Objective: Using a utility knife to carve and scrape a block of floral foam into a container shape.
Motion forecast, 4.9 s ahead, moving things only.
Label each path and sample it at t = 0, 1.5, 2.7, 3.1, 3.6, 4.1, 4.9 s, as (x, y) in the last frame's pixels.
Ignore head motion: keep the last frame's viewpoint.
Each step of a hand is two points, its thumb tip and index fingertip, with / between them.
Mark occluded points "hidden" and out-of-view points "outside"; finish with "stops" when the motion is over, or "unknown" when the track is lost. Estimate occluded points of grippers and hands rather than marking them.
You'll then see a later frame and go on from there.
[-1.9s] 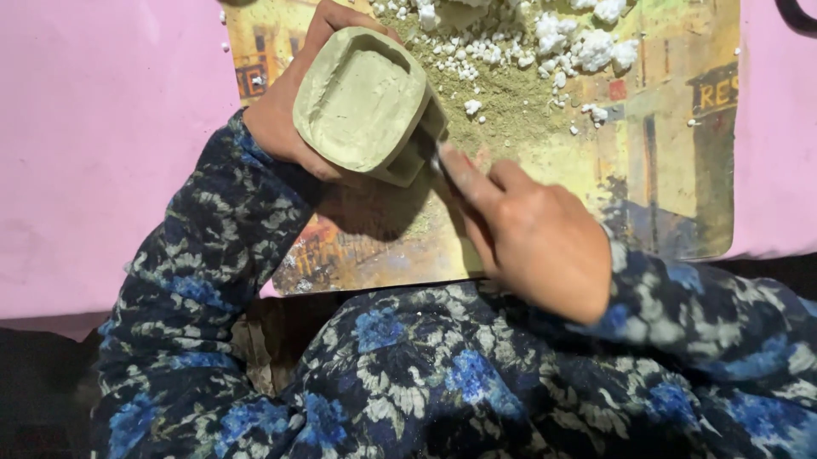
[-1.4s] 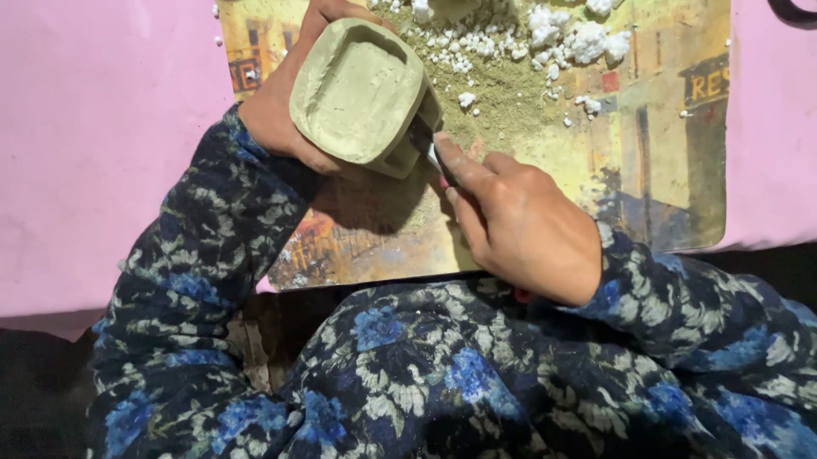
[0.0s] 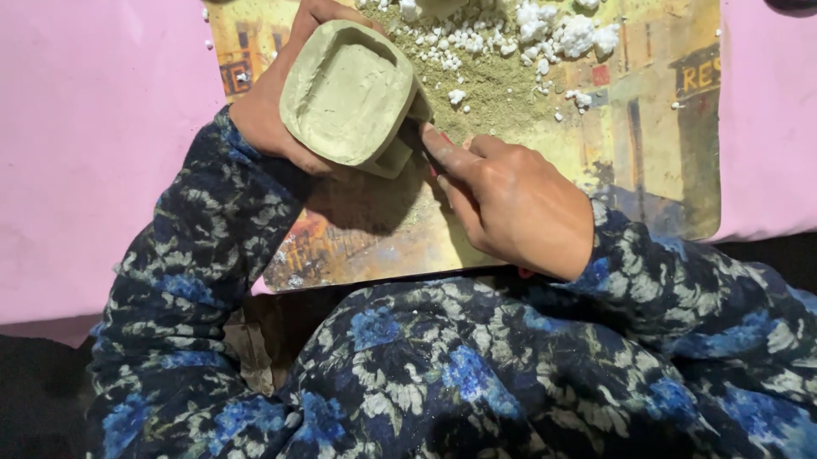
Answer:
red utility knife: (449, 181) (459, 159) (444, 155) (431, 146) (443, 157) (432, 155) (441, 167)
left hand: (325, 182)/(350, 34) (345, 179)/(351, 30) (344, 173)/(352, 25) (346, 169)/(356, 25) (343, 171)/(351, 26) (333, 177)/(348, 31) (331, 176)/(347, 29)
right hand: (441, 185)/(427, 128) (476, 183)/(428, 132) (453, 184)/(423, 138) (430, 173)/(434, 160) (441, 176)/(426, 147) (446, 183)/(433, 158) (443, 178)/(430, 160)

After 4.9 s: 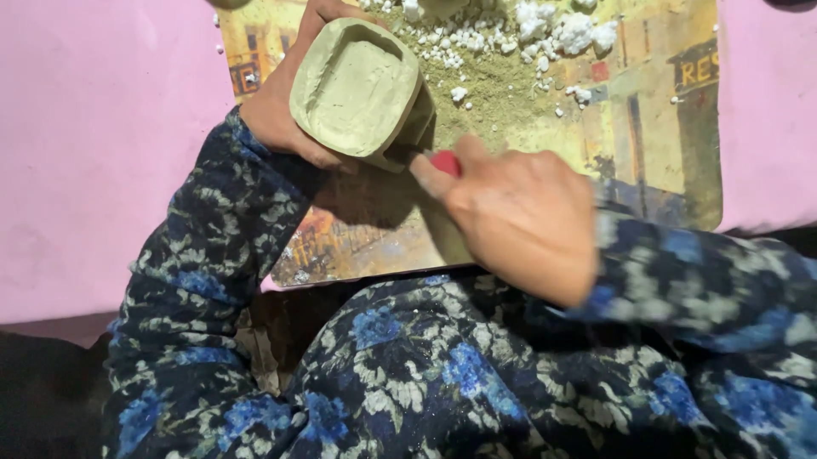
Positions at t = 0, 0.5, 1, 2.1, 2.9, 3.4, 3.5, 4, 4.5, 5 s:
green carved foam container: (360, 93) (365, 93) (365, 96) (363, 92) (360, 92) (364, 91) (362, 93) (363, 88) (408, 68) (338, 26)
red utility knife: (447, 164) (451, 148) (473, 165) (471, 143) (456, 165) (446, 157) (442, 156) (462, 155) (567, 147) (560, 155)
left hand: (338, 174)/(354, 29) (352, 174)/(360, 30) (356, 176)/(361, 37) (344, 170)/(359, 31) (340, 173)/(356, 31) (338, 172)/(358, 29) (335, 173)/(361, 31) (350, 166)/(355, 24) (388, 129)/outside (348, 117)/outside
right hand: (450, 176)/(436, 158) (464, 172)/(436, 140) (476, 175)/(443, 138) (462, 157)/(476, 139) (453, 180)/(430, 155) (458, 180)/(417, 159) (450, 186)/(418, 164) (479, 183)/(430, 152) (557, 191)/(523, 134) (564, 176)/(536, 115)

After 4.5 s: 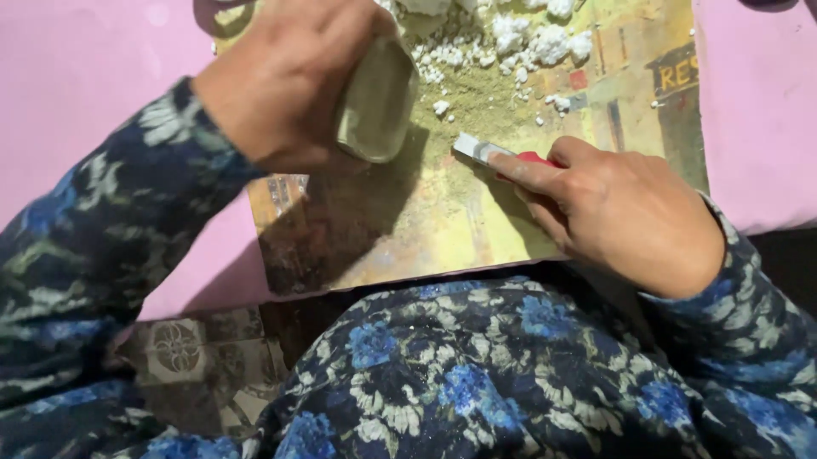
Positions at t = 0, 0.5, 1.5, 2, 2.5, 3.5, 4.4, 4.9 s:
green carved foam container: (377, 96) (306, 57) (356, 76) (386, 44) (369, 73) (342, 117) (340, 135) (300, 130)
red utility knife: (536, 166) (530, 174) (556, 116) (556, 116) (556, 116) (552, 92) (574, 95) (621, 109)
left hand: (361, 154)/(387, 27) (320, 144)/(305, 2) (377, 163)/outside (410, 115)/outside unknown
right hand: (531, 209)/(494, 154) (537, 193)/(505, 135) outside (482, 89)/(408, 25) (542, 125)/(540, 39) (533, 122)/(529, 63) (521, 111)/(539, 96) (498, 132)/(556, 130)

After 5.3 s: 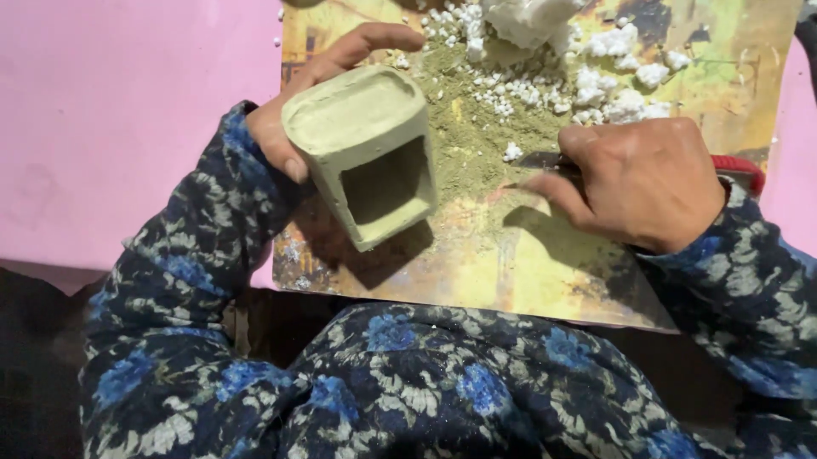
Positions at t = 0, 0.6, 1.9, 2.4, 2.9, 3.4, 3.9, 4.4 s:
green carved foam container: (365, 153) (388, 142) (409, 143) (409, 138) (422, 104) (432, 109) (424, 110) (420, 103)
red utility knife: (632, 168) (631, 164) (625, 159) (628, 152) (629, 145) (643, 136) stops
left hand: (304, 180)/(406, 44) (345, 202)/(412, 83) (377, 184)/(427, 86) (384, 215)/(400, 89) (418, 102)/(402, 50) (412, 110)/(400, 43) (418, 121)/(394, 29) (432, 123)/(371, 16)
right hand: (529, 184)/(588, 172) (552, 148)/(585, 165) (548, 141)/(580, 159) (552, 133)/(581, 154) (553, 128)/(579, 142) (570, 117)/(589, 131) (571, 115)/(592, 130) (573, 116)/(586, 126)

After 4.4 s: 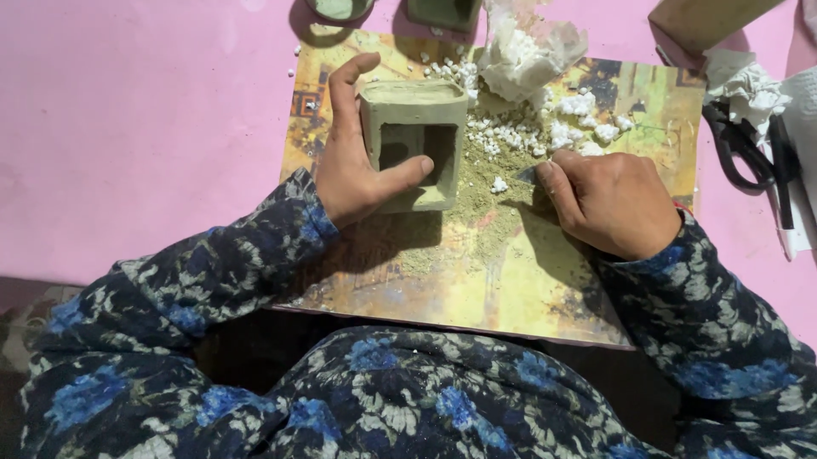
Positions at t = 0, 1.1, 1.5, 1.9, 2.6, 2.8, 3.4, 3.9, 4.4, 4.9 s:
green carved foam container: (414, 144) (426, 148) (430, 141) (431, 141) (427, 143) (415, 144) stops
red utility knife: (600, 190) (594, 194) (596, 196) (599, 197) (596, 202) (598, 206) (600, 207) (590, 203) stops
left hand: (422, 163)/(374, 63) (403, 141)/(387, 72) (412, 177)/(387, 67) (410, 188)/(391, 66) (428, 216)/(390, 114) (388, 231)/(399, 67) (416, 270)/(410, 249) (464, 234)/(409, 256) (461, 240)/(414, 250) (452, 257)/(420, 242)
right hand: (542, 169)/(550, 179) (539, 171)/(553, 182) (540, 172)/(552, 182) (541, 172)/(554, 188) (534, 178)/(550, 193) (537, 181)/(551, 195) (532, 182)/(549, 195) stops

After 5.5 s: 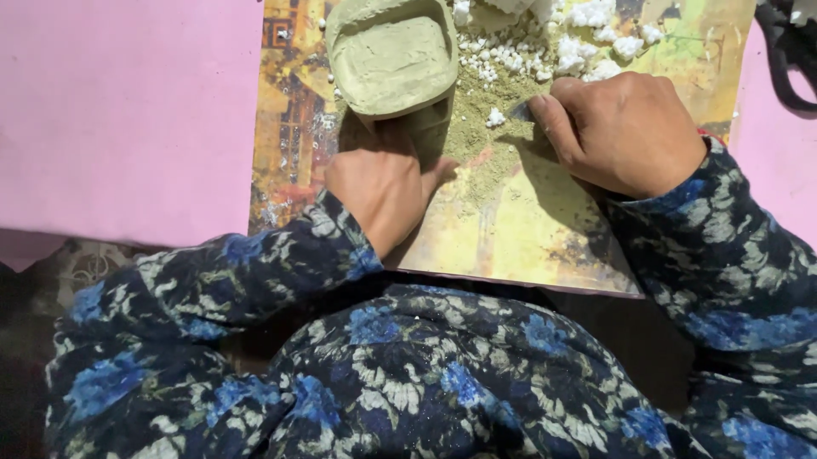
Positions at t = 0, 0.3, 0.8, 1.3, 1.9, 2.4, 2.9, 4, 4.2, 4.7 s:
green carved foam container: (392, 59) (392, 59) (392, 59) (392, 59) (397, 57) hidden hidden (376, 25) (383, 27) (395, 32)
red utility knife: (613, 125) (610, 131) (608, 133) (612, 130) (620, 109) (616, 132) (595, 143) (602, 114) stops
left hand: (455, 173)/(391, 200) (458, 191)/(398, 208) (459, 193)/(397, 206) (457, 202)/(396, 216) (383, 141)/outside unknown
right hand: (537, 103)/(560, 119) (534, 109)/(556, 128) (533, 113)/(555, 128) (538, 109)/(558, 123) (553, 103)/(581, 106) (560, 139)/(569, 139) (538, 156)/(563, 141) (554, 116)/(581, 116) (557, 114)/(582, 120) (556, 110)/(580, 117)

